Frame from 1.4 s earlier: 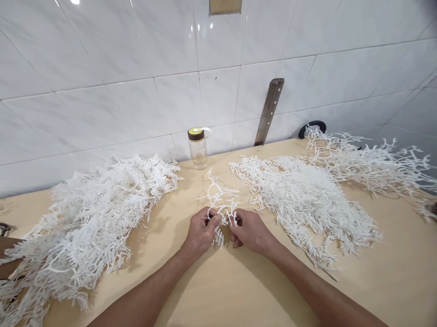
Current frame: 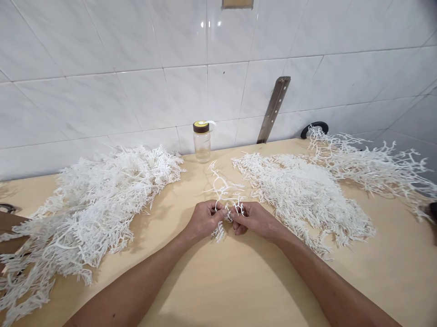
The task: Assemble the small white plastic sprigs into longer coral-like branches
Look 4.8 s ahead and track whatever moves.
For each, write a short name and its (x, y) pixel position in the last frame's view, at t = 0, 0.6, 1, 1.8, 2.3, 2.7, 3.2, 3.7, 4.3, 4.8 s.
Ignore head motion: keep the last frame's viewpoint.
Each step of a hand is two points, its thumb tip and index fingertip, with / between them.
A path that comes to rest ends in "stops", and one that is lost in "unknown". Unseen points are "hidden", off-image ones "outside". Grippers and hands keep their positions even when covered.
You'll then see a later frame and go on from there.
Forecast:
right hand: (229, 214)/(232, 222) (228, 216)/(232, 222) (228, 215)/(231, 223) (227, 215)/(232, 223) (225, 214)/(232, 223) (227, 214)/(233, 223) (228, 213)/(232, 222) (228, 214)/(233, 223) (227, 219)/(228, 222) (238, 210)/(239, 210)

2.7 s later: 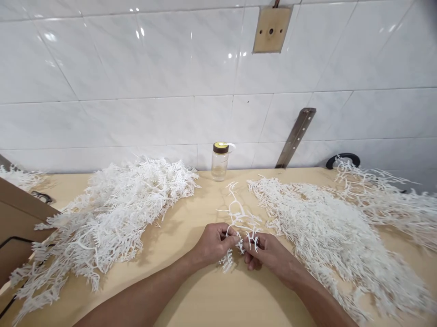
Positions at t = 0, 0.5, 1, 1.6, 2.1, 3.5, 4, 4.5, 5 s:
white plastic coral-like branch: (237, 227) (238, 225) (239, 226) (237, 227) (236, 225) (229, 216) (237, 224) stops
left hand: (242, 239)/(237, 244) (243, 237)/(238, 243) (242, 238)/(239, 243) (240, 239)/(236, 244) (244, 236)/(235, 241) (235, 221)/(226, 226) (243, 234)/(235, 237) (246, 239)/(239, 244) (245, 239)/(241, 243)
right hand: (241, 243)/(247, 254) (243, 242)/(246, 253) (242, 242)/(247, 254) (240, 248)/(241, 252) (253, 240)/(254, 240) (252, 237)/(240, 224) (255, 236)/(250, 238) (245, 242)/(245, 247) (244, 239)/(244, 246)

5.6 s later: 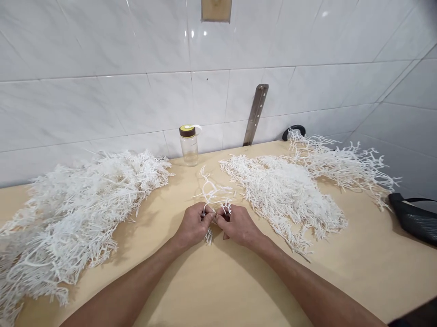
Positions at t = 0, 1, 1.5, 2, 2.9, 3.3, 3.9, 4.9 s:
right hand: (217, 217)/(220, 224) (216, 213)/(219, 217) (215, 213)/(221, 219) (218, 213)/(223, 221) (219, 216)/(223, 219) (218, 215)/(221, 220) (216, 219)/(217, 221) (216, 215)/(214, 212)

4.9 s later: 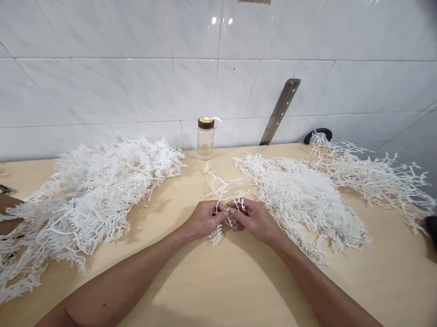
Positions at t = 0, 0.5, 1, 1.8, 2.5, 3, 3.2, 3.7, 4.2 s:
white plastic coral-like branch: (223, 200) (222, 199) (221, 200) (217, 191) (221, 190) (224, 192) (222, 194) (208, 195) (208, 198)
left hand: (230, 213)/(227, 220) (227, 215)/(229, 220) (230, 215)/(228, 221) (224, 196)/(217, 203) (219, 189)/(225, 196) (219, 192)/(226, 189) (222, 195)/(226, 194) (223, 203)/(220, 195) (223, 201)/(217, 202)
right hand: (230, 211)/(227, 207) (231, 211)/(226, 210) (233, 212)/(229, 216) (263, 190)/(263, 191) (236, 205)/(234, 208) (221, 210)/(221, 214) (227, 205)/(225, 211) (233, 200)/(234, 212) (233, 199)/(233, 209)

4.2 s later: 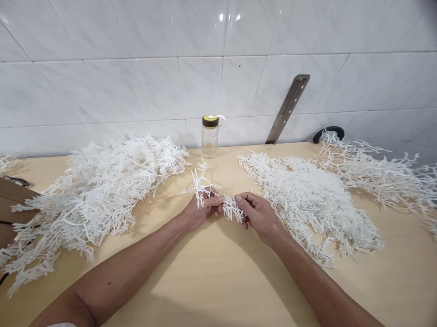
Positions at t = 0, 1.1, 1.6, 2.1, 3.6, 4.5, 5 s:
white plastic coral-like branch: (210, 195) (209, 195) (215, 194) (213, 195) (214, 195) (219, 189) (218, 192)
left hand: (226, 198)/(219, 199) (226, 198)/(218, 185) (230, 205)/(239, 222) (243, 221)/(245, 216) (227, 206)/(229, 215) (230, 209)/(233, 207) (228, 205)/(229, 207)
right hand: (236, 197)/(235, 206) (238, 198)/(235, 202) (243, 194)/(240, 196) (241, 197)/(238, 195) (234, 204)/(229, 199) (235, 203)/(230, 197) (232, 203)/(231, 203)

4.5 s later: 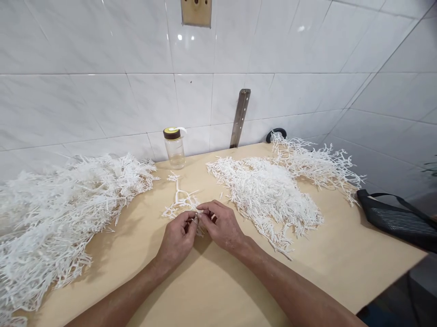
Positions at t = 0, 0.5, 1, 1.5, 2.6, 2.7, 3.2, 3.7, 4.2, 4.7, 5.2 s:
right hand: (202, 215)/(197, 210) (199, 215)/(200, 214) (201, 215)/(199, 218) (200, 212)/(200, 217) (198, 216)/(198, 220) (199, 216)/(198, 220) (202, 218)/(200, 222) (229, 195)/(230, 195) (200, 219)/(198, 220) stops

